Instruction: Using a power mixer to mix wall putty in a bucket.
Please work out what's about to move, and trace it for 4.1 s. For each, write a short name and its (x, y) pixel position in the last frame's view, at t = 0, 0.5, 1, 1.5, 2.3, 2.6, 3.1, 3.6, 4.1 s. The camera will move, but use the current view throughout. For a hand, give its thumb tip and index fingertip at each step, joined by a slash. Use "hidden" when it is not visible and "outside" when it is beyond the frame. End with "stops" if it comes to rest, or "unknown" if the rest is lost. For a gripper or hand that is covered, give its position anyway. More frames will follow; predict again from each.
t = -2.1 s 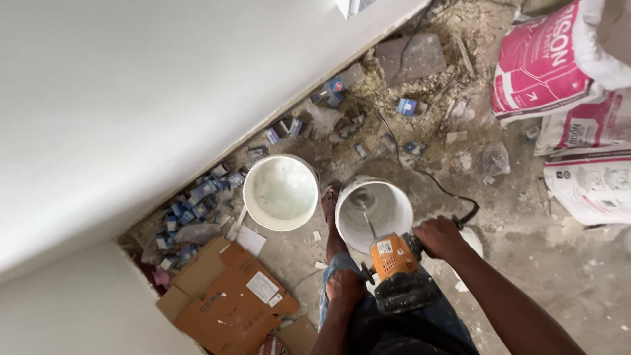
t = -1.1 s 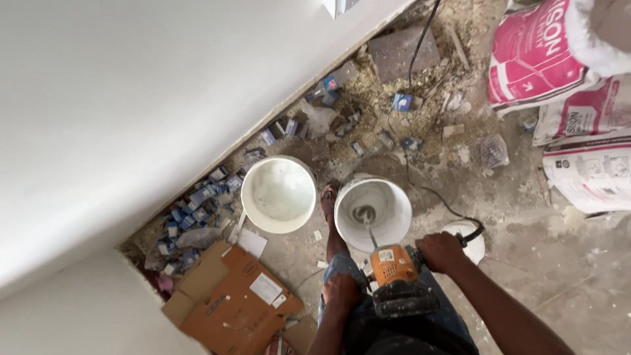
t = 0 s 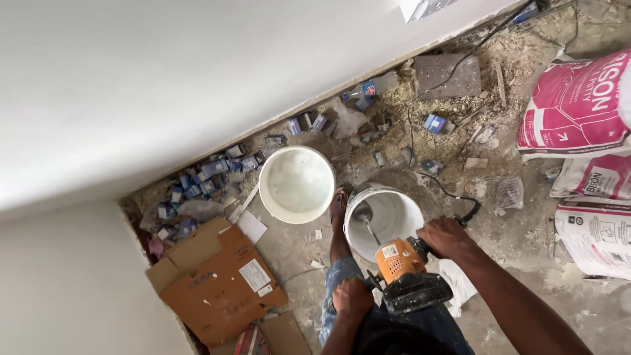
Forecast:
orange and black power mixer: (398, 261) (403, 253) (416, 254) (429, 272) (417, 292) (410, 286) (406, 281) (401, 273) (395, 270)
left hand: (367, 288)/(362, 289) (373, 283)/(369, 284) (385, 282)/(380, 283) (391, 294)/(383, 289) (369, 292)/(365, 289) (365, 286)/(360, 284) (359, 285)/(354, 284) (364, 299)/(354, 290) (363, 293)/(354, 291)
right hand: (434, 230)/(430, 232) (441, 221)/(433, 222) (446, 221)/(447, 219) (466, 256)/(460, 248) (461, 293)/(458, 283) (455, 296)/(452, 286) (447, 286)/(446, 280) (441, 269)/(439, 264) (435, 250)/(432, 249)

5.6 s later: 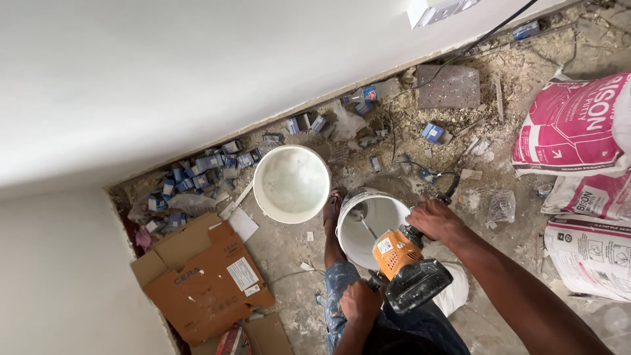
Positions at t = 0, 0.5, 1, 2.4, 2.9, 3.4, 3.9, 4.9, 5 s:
orange and black power mixer: (396, 254) (408, 259) (415, 265) (421, 292) (418, 297) (418, 294) (412, 299) (398, 289) (399, 291)
left hand: (387, 288)/(369, 297) (395, 290)/(378, 295) (398, 292)/(382, 296) (380, 310)/(372, 303) (378, 311)/(368, 302) (372, 305)/(365, 300) (369, 303)/(361, 298) (358, 306)/(349, 299) (357, 307)/(348, 302)
right hand: (433, 214)/(425, 215) (432, 223)/(430, 220) (453, 235)/(448, 232) (465, 288)/(461, 281) (465, 294)/(459, 284) (462, 298)/(458, 289) (457, 300)/(456, 293) (441, 291)/(439, 284) (440, 289)/(438, 283)

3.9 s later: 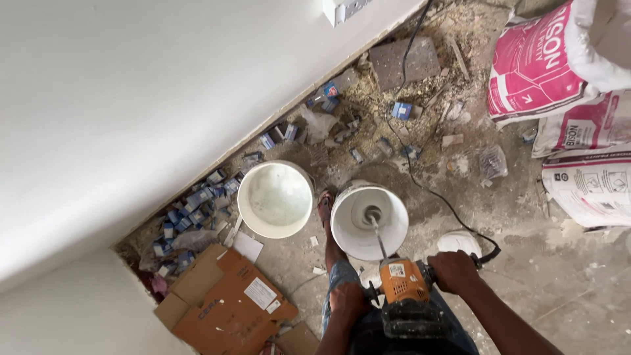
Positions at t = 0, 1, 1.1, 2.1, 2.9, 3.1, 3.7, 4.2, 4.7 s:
orange and black power mixer: (402, 282) (386, 277) (387, 278) (380, 271) (368, 262) (363, 256) (357, 253) stops
left hand: (365, 296)/(357, 293) (353, 301)/(345, 297) (352, 303)/(343, 300) (347, 301)/(339, 299) (344, 293)/(338, 296) (343, 297)/(337, 297) (339, 294)/(335, 295) (340, 295)/(335, 296) (346, 289)/(339, 293)
right hand: (443, 273)/(440, 267) (426, 268)/(422, 262) (424, 267)/(421, 262) (415, 260)/(413, 256) (402, 227)/(396, 227) (396, 219)/(390, 221) (380, 216)/(377, 217) (383, 207)/(380, 212) (378, 202)/(374, 207)

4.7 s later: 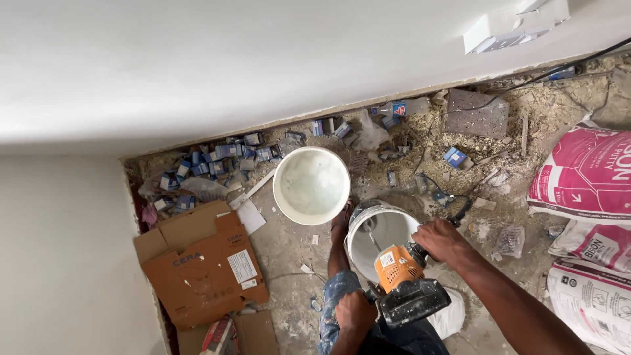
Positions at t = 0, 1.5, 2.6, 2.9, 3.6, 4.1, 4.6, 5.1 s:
orange and black power mixer: (397, 268) (415, 276) (435, 287) (433, 291) (426, 298) (422, 307) (417, 315) (433, 340)
left hand: (374, 301)/(363, 302) (392, 305)/(376, 304) (393, 309)/(390, 307) (392, 311)/(388, 310) (379, 314)/(374, 313) (373, 312)/(368, 308) (360, 305)/(356, 301) (374, 325)/(371, 318)
right hand: (435, 232)/(428, 234) (454, 244)/(442, 241) (478, 268)/(467, 262) (475, 274)/(466, 268) (468, 294)/(464, 289) (460, 313)/(459, 305) (458, 332)/(455, 319) outside

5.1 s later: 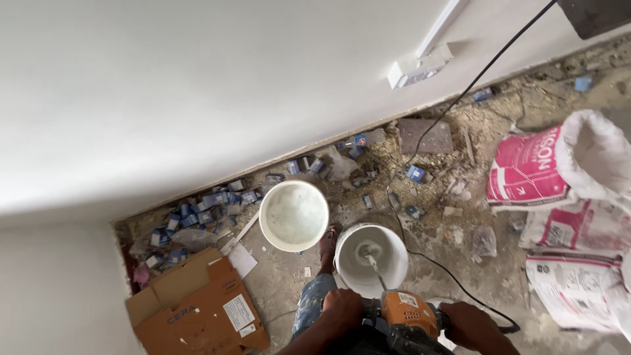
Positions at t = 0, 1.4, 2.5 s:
orange and black power mixer: (409, 313) (294, 272) (294, 261)
left hand: (359, 311)/(356, 306) (234, 300)/(228, 297) (246, 274)/(245, 275)
right hand: (451, 330)/(449, 320) (339, 287)/(339, 274) (329, 261)/(326, 245)

